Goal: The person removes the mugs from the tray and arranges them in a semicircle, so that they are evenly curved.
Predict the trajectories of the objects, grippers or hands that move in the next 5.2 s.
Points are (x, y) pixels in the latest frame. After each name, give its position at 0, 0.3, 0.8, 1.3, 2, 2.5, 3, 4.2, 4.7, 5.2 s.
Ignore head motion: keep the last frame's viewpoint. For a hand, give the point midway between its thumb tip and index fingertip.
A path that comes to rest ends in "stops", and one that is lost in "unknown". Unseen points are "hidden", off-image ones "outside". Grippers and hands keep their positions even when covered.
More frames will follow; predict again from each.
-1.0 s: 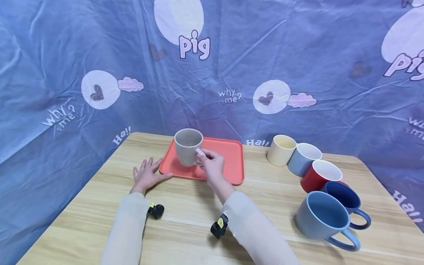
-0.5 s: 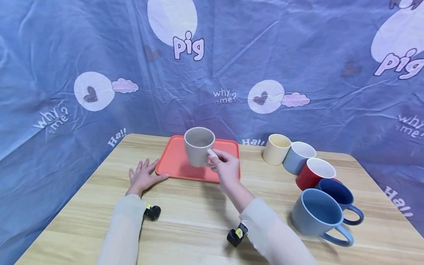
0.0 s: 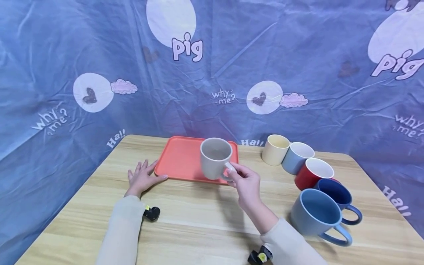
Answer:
light gray mug: (216, 158) (224, 165) (239, 181) (250, 190) (263, 193) (270, 196) (275, 200) (279, 208) stops
right hand: (233, 167) (242, 176) (258, 194) (269, 205) (282, 211) (288, 215) (294, 220) (306, 228) stops

